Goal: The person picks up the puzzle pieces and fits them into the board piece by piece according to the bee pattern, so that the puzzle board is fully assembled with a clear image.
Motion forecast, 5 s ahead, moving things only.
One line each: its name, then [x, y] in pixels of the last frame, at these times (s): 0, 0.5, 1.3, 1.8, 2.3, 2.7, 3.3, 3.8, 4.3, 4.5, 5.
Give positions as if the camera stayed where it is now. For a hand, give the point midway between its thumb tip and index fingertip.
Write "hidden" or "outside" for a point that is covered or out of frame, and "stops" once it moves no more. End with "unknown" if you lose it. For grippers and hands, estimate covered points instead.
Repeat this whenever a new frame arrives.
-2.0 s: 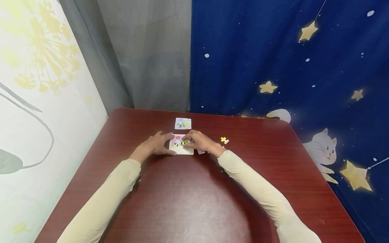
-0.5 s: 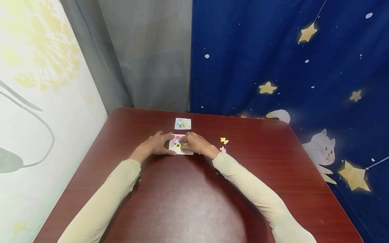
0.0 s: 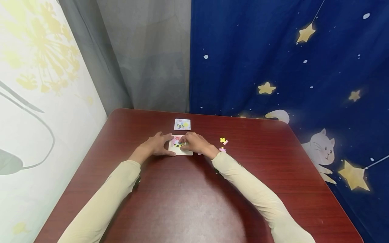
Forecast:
yellow puzzle piece: [224, 141] [224, 141] [224, 141] hidden hidden hidden [224, 141] [223, 141] [213, 140] [209, 140] [199, 141]
right hand: [176, 147] [176, 147] [189, 141] [199, 139] [209, 139] [216, 139] [220, 142] [219, 142] [210, 141] [205, 141] [195, 142]

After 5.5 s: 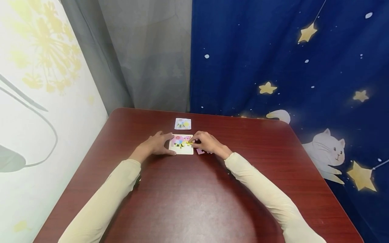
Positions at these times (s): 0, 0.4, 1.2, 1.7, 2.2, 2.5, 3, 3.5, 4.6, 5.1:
pink corner puzzle piece: [200, 151] [200, 151] [200, 151] [200, 151] [200, 151] [200, 151] [200, 151] [199, 151] [181, 150] [176, 150]
right hand: [187, 144] [184, 146] [184, 147] [185, 147] [190, 147] [193, 150] [196, 152] [194, 152] [177, 151] [172, 151]

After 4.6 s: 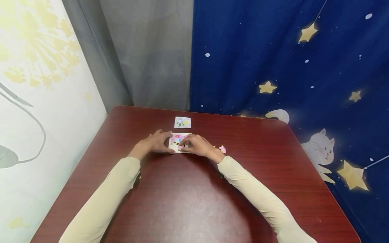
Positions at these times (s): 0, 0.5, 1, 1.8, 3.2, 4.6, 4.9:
right hand: [177, 149] [172, 149] [169, 150] [168, 149] [167, 149] [171, 148] [180, 144]

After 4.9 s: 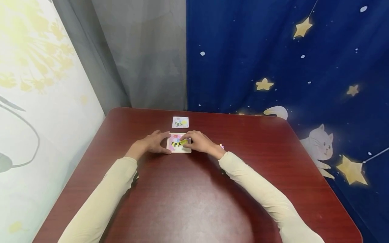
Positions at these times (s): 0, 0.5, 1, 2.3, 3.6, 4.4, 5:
pink edge puzzle piece with dark marks: [210, 148] [210, 148] [209, 147] [196, 144] [180, 146] stops
right hand: [178, 144] [193, 142] [204, 145] [192, 144] [176, 147] stops

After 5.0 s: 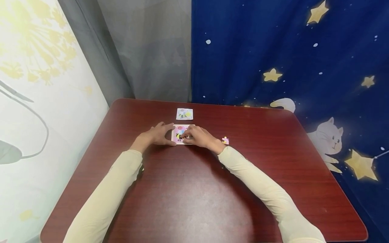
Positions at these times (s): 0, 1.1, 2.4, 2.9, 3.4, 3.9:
right hand: [178, 140] [179, 140] [208, 135] [217, 138] [220, 142] [214, 141]

